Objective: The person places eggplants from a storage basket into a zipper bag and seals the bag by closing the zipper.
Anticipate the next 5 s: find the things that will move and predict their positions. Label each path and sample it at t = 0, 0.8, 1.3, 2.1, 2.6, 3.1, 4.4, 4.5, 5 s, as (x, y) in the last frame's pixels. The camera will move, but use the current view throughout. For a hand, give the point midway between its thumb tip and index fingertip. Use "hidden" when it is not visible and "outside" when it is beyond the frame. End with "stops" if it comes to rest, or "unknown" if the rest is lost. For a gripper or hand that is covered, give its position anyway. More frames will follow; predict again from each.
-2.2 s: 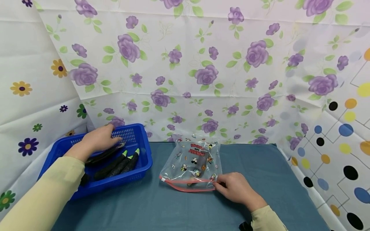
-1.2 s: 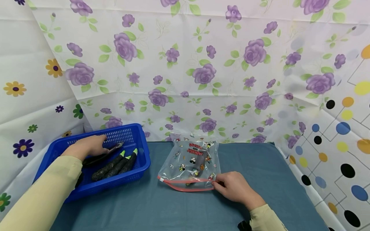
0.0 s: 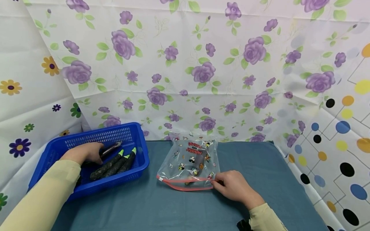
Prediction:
glossy purple eggplant: hidden (102, 154) (102, 152) (106, 146) (108, 142) (108, 136) (126, 128) (128, 129) (139, 136)

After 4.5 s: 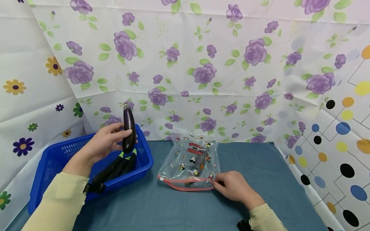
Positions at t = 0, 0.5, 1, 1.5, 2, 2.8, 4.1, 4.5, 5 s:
glossy purple eggplant: (129, 129) (140, 136) (149, 146) (158, 157) (164, 168) (171, 188) (167, 203) (165, 206) (164, 208)
left hand: (130, 126) (142, 134) (150, 143) (159, 155) (164, 164) (173, 184) (167, 202) (165, 205) (165, 205)

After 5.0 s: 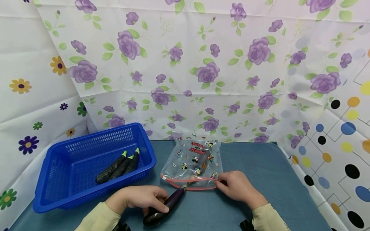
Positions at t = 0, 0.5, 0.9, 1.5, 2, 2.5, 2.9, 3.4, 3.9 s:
glossy purple eggplant: (166, 207) (166, 204) (168, 198) (170, 194) (172, 191) (176, 189) (177, 189) (178, 188) (180, 187)
left hand: (167, 204) (167, 202) (171, 196) (169, 196) (169, 195) (169, 198) (171, 196) (170, 198) (168, 202)

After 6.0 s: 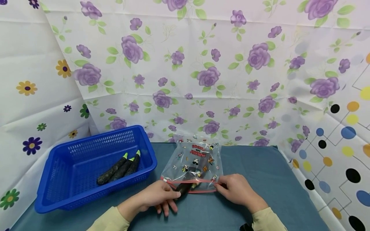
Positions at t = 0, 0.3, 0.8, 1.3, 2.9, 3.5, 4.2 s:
glossy purple eggplant: (186, 184) (186, 183) (189, 180) (190, 178) (190, 176) stops
left hand: (177, 196) (180, 194) (184, 193) (186, 191) (184, 185) (172, 160) (154, 143)

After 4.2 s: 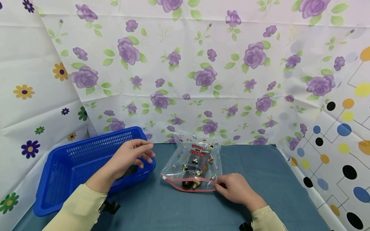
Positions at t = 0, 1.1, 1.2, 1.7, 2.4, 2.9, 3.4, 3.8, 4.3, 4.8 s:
dark eggplant with bright green stem: (112, 172) (112, 172) (112, 172) (112, 172) (112, 172) (111, 172) (110, 173) (110, 174) (112, 170) (117, 163)
left hand: (152, 144) (130, 135) (129, 136) (126, 142) (119, 164) (118, 166) (112, 170) (109, 175) (112, 169) (116, 165)

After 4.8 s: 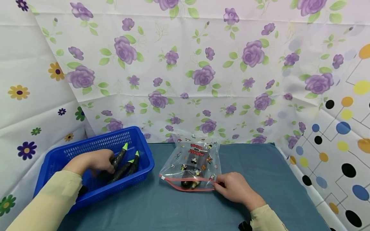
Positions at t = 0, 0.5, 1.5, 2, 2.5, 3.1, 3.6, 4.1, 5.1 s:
dark eggplant with bright green stem: (114, 164) (118, 155) (133, 147) (146, 148) (155, 153) (166, 162) (170, 170) (173, 180) (174, 195)
left hand: (114, 165) (118, 158) (135, 150) (146, 149) (156, 153) (166, 162) (170, 170) (173, 181) (172, 197)

